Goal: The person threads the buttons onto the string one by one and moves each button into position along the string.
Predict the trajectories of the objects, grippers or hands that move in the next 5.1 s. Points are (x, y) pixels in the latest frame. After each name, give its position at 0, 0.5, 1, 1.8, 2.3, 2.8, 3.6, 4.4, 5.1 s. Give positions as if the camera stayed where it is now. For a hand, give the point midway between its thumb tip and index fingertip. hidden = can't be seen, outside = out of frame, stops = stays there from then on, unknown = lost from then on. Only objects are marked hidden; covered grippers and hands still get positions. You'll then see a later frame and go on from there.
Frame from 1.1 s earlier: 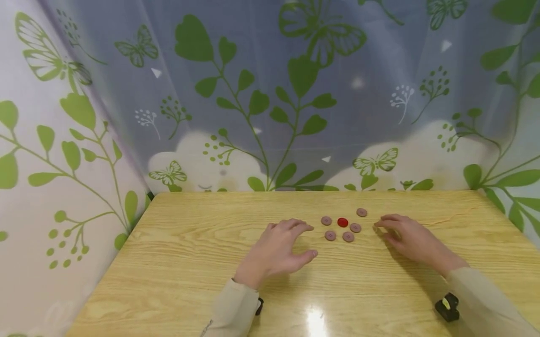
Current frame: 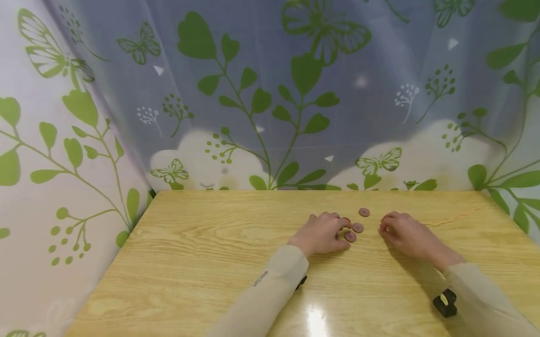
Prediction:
mauve round button: (350, 237) (350, 237) (349, 237) (347, 236) (342, 229) (338, 228) (337, 229) (340, 234) (342, 237)
thin yellow string: (430, 225) (429, 224) (431, 226) (429, 228) (428, 228) (428, 230) (421, 233) (417, 237) (409, 239)
right hand: (374, 230) (376, 229) (375, 234) (375, 241) (374, 238) (369, 235) (360, 236) (350, 239) (346, 239)

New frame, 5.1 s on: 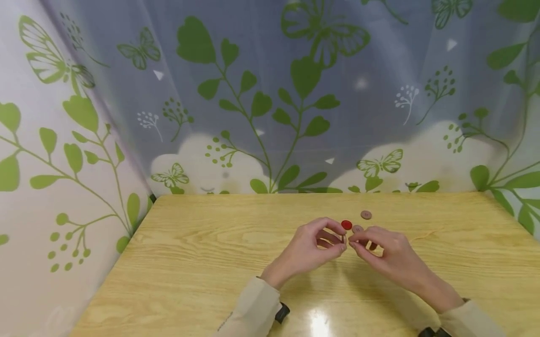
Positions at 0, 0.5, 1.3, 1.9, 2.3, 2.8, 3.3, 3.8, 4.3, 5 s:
thin yellow string: (413, 242) (413, 242) (410, 240) (410, 241) (411, 240) (412, 240) (411, 240) (409, 239) (359, 247) (358, 247)

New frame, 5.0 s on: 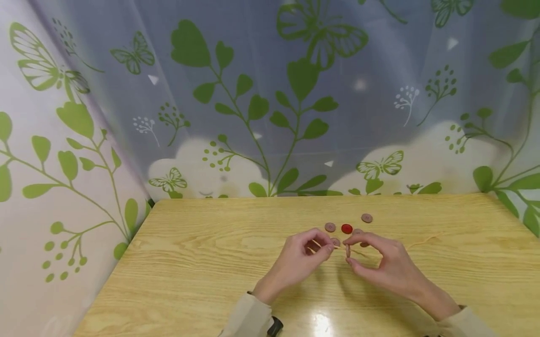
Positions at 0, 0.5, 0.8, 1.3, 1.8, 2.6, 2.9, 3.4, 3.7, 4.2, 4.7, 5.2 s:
mauve round button: (348, 251) (350, 253) (351, 254) (353, 255) (356, 256) (359, 257) (362, 256) (365, 257) (365, 257) (366, 257) (368, 257) (371, 257)
left hand: (331, 244) (328, 244) (325, 244) (320, 244) (315, 243) (309, 242) (306, 241) (304, 240) (302, 240) (296, 239) (292, 238) (288, 237)
right hand: (344, 249) (345, 250) (347, 251) (349, 251) (350, 252) (354, 253) (357, 255) (359, 255) (360, 254) (361, 254) (362, 254) (365, 255)

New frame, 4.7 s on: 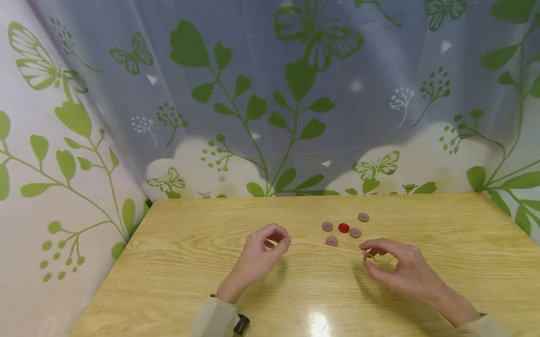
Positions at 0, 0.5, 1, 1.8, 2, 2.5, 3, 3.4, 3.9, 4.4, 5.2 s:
mauve round button: (364, 256) (368, 255) (374, 254) (381, 254) (382, 254) (389, 256) (393, 258) (396, 259) (400, 258) (399, 262) (395, 265)
left hand: (289, 237) (286, 236) (284, 235) (281, 233) (279, 233) (278, 232) (276, 232) (275, 232) (274, 231) (271, 232) (283, 240)
right hand: (359, 253) (362, 254) (368, 252) (374, 251) (376, 251) (381, 252) (385, 255) (386, 254) (392, 255) (391, 258) (384, 261)

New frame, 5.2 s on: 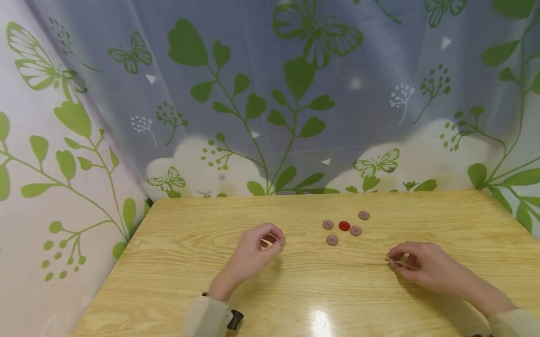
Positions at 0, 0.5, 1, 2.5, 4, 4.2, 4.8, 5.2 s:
thin yellow string: (344, 256) (346, 258) (349, 260) (334, 257) (321, 254) (322, 252) (347, 256) (363, 256)
left hand: (283, 238) (287, 241) (293, 243) (304, 244) (312, 248) (313, 248) (317, 249) (323, 248)
right hand: (384, 258) (387, 257) (384, 255) (336, 249) (321, 251) (323, 250) (326, 251) (338, 251)

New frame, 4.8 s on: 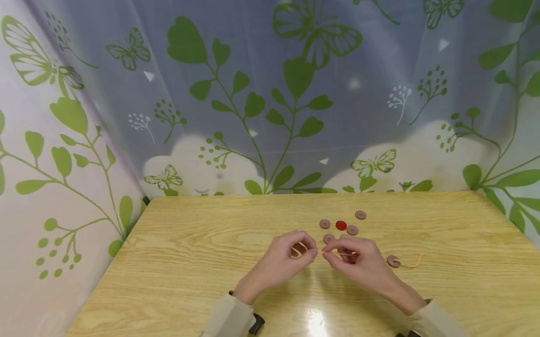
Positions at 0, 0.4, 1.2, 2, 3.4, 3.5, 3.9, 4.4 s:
thin yellow string: (344, 255) (359, 256) (369, 271) (372, 272) (372, 271) (373, 271) (375, 275) (371, 255)
left hand: (314, 248) (320, 247) (327, 239) (328, 238) (326, 232) (326, 233) (326, 238) (326, 242)
right hand: (323, 251) (335, 250) (354, 248) (360, 246) (359, 247) (358, 247) (353, 247) (345, 250)

